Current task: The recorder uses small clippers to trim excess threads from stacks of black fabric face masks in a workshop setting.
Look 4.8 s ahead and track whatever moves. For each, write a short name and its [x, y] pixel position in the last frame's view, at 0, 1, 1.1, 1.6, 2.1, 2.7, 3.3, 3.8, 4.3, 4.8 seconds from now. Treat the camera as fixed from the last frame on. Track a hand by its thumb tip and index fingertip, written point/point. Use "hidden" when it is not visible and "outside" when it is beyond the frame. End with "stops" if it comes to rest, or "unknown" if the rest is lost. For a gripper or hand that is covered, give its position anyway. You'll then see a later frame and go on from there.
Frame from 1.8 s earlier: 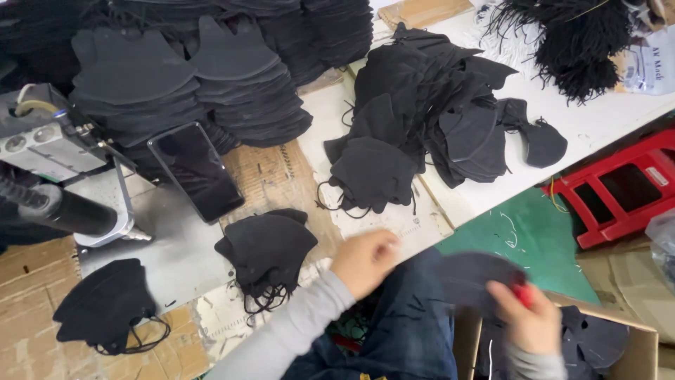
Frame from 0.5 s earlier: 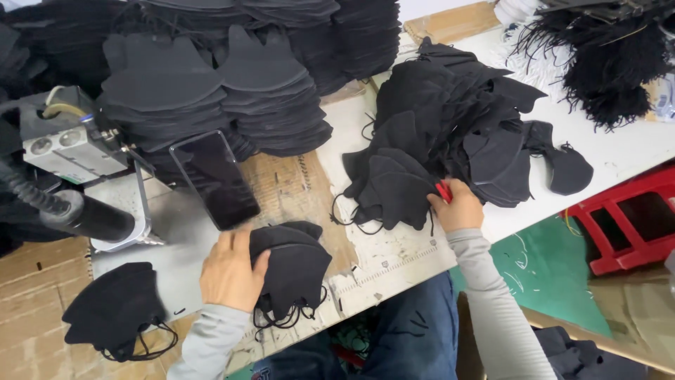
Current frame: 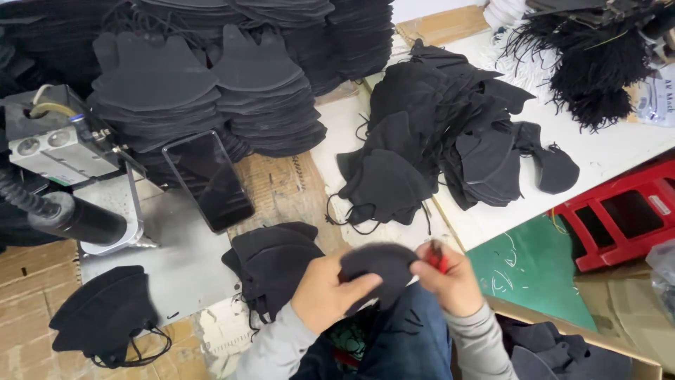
red thread clippers: [437, 255] [433, 262] [416, 269] [424, 194] [454, 202] [423, 246] [410, 291] [433, 197] [428, 242] [400, 200]
black fabric face mask: [378, 270] [281, 264] [281, 264] hidden hidden hidden hidden hidden hidden hidden
black fabric face mask: [390, 185] [382, 267] [364, 273] [289, 271] [273, 275] [273, 275] hidden hidden hidden hidden
black fabric face mask: hidden [396, 182] [396, 182] [399, 184] [420, 185] [372, 270] [343, 248] [290, 264] [268, 261] hidden
black fabric face mask: hidden hidden hidden hidden hidden [400, 191] [400, 191] [401, 190] [382, 249] [291, 267]
left hand: [372, 281]/[362, 251] [344, 319]/[345, 304] [328, 318]/[319, 285] [279, 263]/[249, 231] [282, 245]/[278, 233] [354, 254]/[346, 221] [304, 250]/[304, 235] [264, 255]/[252, 234] [330, 272]/[319, 241] [276, 259]/[250, 231]
right hand: [420, 262]/[422, 255] [409, 271]/[411, 265] [395, 278]/[397, 270] [412, 197]/[428, 186] [441, 204]/[438, 205] [411, 248]/[405, 248] [399, 292]/[391, 291] [414, 201]/[434, 186] [408, 250]/[408, 242] [385, 208]/[402, 197]

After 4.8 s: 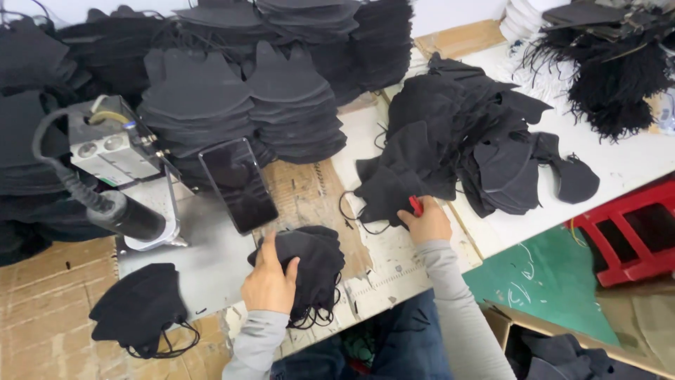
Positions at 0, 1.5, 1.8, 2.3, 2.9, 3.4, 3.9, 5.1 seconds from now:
red thread clippers: [416, 205] [449, 267] [474, 298] [467, 268] [455, 310] [419, 316] [417, 315] [445, 241]
black fabric face mask: [310, 266] [293, 263] [293, 263] [293, 263] [293, 263] [293, 263] [293, 263] hidden
black fabric face mask: hidden [418, 236] [412, 266] [418, 256] [403, 251] [412, 258] [411, 260] [300, 258]
left hand: [296, 258]/[272, 230] [358, 256]/[360, 250] [361, 251]/[367, 248] [419, 303]/[416, 280] [388, 269]/[392, 258] [396, 274]/[398, 266] [396, 277]/[399, 270] [302, 269]/[292, 263]
right hand: [401, 212]/[417, 203] [435, 264]/[440, 257] [449, 288]/[445, 278] [438, 265]/[441, 269] [455, 314]/[442, 290] [415, 324]/[417, 296] [410, 325]/[415, 298] [426, 248]/[438, 237]

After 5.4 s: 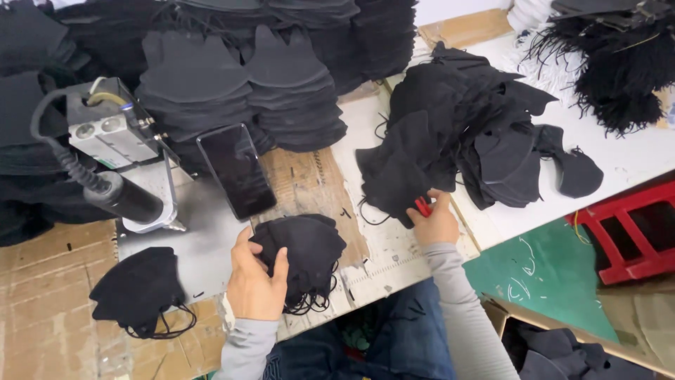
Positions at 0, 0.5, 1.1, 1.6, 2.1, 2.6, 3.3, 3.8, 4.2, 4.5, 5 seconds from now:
red thread clippers: [422, 206] [453, 203] [490, 216] [564, 251] [516, 254] [466, 258] [426, 253] [450, 217] [453, 201] [471, 203] [446, 238]
black fabric face mask: [399, 188] [416, 191] [449, 227] [517, 243] hidden hidden hidden hidden hidden hidden hidden
black fabric face mask: hidden hidden [405, 183] [405, 183] [412, 189] [435, 277] [377, 260] [302, 248] [302, 238] [293, 256] [293, 256]
black fabric face mask: hidden hidden hidden hidden hidden hidden [401, 182] [401, 182] [414, 183] [425, 188] [403, 220]
left hand: [285, 253]/[250, 231] [304, 255]/[290, 233] [410, 245]/[412, 227] [386, 245]/[387, 239] [415, 216]/[410, 191] [394, 264]/[411, 261] [355, 262]/[357, 244] [278, 246]/[277, 235] [276, 237]/[274, 227] [290, 229]/[272, 209] [387, 233]/[386, 238]
right hand: [409, 210]/[429, 198] [445, 199]/[449, 196] [472, 221]/[471, 214] [544, 254]/[547, 248] outside [449, 266]/[449, 248] [405, 262]/[406, 253] [428, 223]/[439, 217] [438, 203]/[445, 206] [453, 206]/[454, 215] [468, 262]/[459, 239]

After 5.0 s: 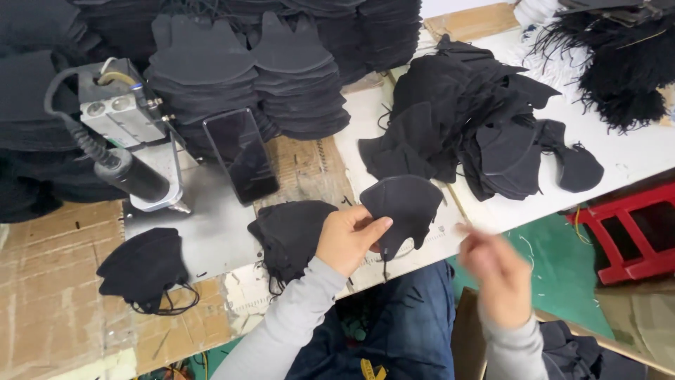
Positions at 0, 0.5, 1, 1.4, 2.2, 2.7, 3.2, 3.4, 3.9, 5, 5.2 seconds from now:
red thread clippers: [446, 229] [409, 275] [407, 276] [407, 276] [432, 273] [404, 295] [426, 189] [433, 189] [479, 213] [504, 255] [537, 273]
black fabric face mask: [403, 209] [407, 216] [405, 215] [405, 216] [385, 216] [378, 237] [310, 238] [303, 230] stops
black fabric face mask: hidden hidden hidden hidden [403, 166] [403, 166] [405, 174] [404, 177] [432, 212] [426, 232] [481, 259]
left hand: [388, 222]/[387, 227] [391, 229]/[389, 237] [389, 232]/[384, 244] [388, 233]/[383, 244] [367, 226]/[372, 208] [357, 246]/[356, 245] [283, 240]/[256, 215] [284, 238]/[265, 215] [405, 231]/[403, 213] [418, 253]/[425, 240] [430, 295]/[429, 297]
right hand: [466, 252]/[458, 229] [405, 284]/[410, 257] [403, 285]/[409, 258] [401, 287]/[408, 260] [427, 284]/[428, 260] [413, 297]/[413, 277] [414, 194]/[434, 181] [421, 195]/[433, 194] [464, 219]/[466, 214] [488, 263]/[485, 241] [510, 270]/[522, 272]

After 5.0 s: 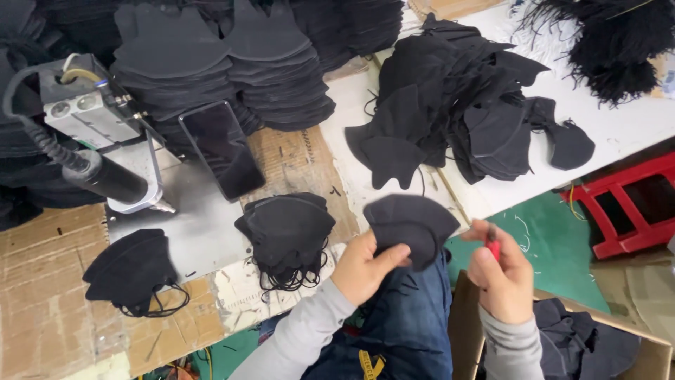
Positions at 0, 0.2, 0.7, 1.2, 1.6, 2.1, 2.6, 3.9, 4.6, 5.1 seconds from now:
red thread clippers: [493, 245] [527, 261] [593, 315] [419, 179] [439, 186] [430, 159] [447, 245] [391, 273] [415, 210] [372, 220]
black fabric face mask: [411, 226] [471, 249] [536, 347] hidden hidden hidden hidden hidden hidden hidden
black fabric face mask: [391, 159] [391, 159] [391, 159] [386, 174] [339, 240] [286, 225] [278, 241] [278, 241] hidden hidden
black fabric face mask: hidden hidden hidden hidden [398, 125] [405, 145] [380, 211] [375, 221] [293, 236] [279, 236]
black fabric face mask: hidden hidden hidden hidden [364, 152] [364, 152] [364, 152] [364, 152] [364, 152] [364, 182]
left hand: [404, 248]/[411, 233] [419, 289]/[419, 291] [387, 327]/[388, 303] [356, 291]/[350, 271] [326, 239]/[321, 228] [306, 238]/[291, 217] [367, 222]/[366, 232] [372, 240]/[366, 245] [284, 253]/[266, 242] [293, 259]/[289, 250]
right hand: [477, 253]/[473, 231] [501, 258]/[512, 260] [562, 290]/[571, 287] [409, 189]/[417, 185] [420, 187]/[420, 185] [414, 164]/[422, 164] [433, 247]/[427, 237] [387, 282]/[389, 254] [399, 217]/[405, 202] [377, 224]/[378, 211]

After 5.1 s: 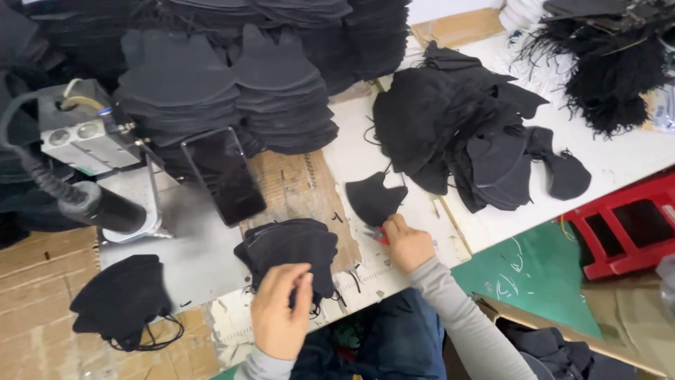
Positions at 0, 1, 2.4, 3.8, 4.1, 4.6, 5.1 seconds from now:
red thread clippers: [380, 236] [491, 217] [454, 305] [433, 122] [434, 122] [452, 200] [392, 237]
black fabric face mask: [374, 198] [410, 249] [399, 252] [306, 264] [301, 257] stops
bunch of black face masks: [411, 114] [411, 114] [411, 114] [411, 114] [418, 121] [410, 193] [408, 183]
left hand: [306, 277]/[303, 267] [397, 254]/[400, 248] [378, 257]/[379, 233] [290, 280]/[258, 260] [286, 284]/[252, 263] [293, 279]/[259, 252] [287, 280]/[261, 257]
right hand: [385, 240]/[387, 227] [475, 230]/[469, 229] [443, 313]/[443, 284] [420, 134]/[457, 95] [423, 133]/[458, 110] [432, 210]/[453, 189] [395, 242]/[398, 217]

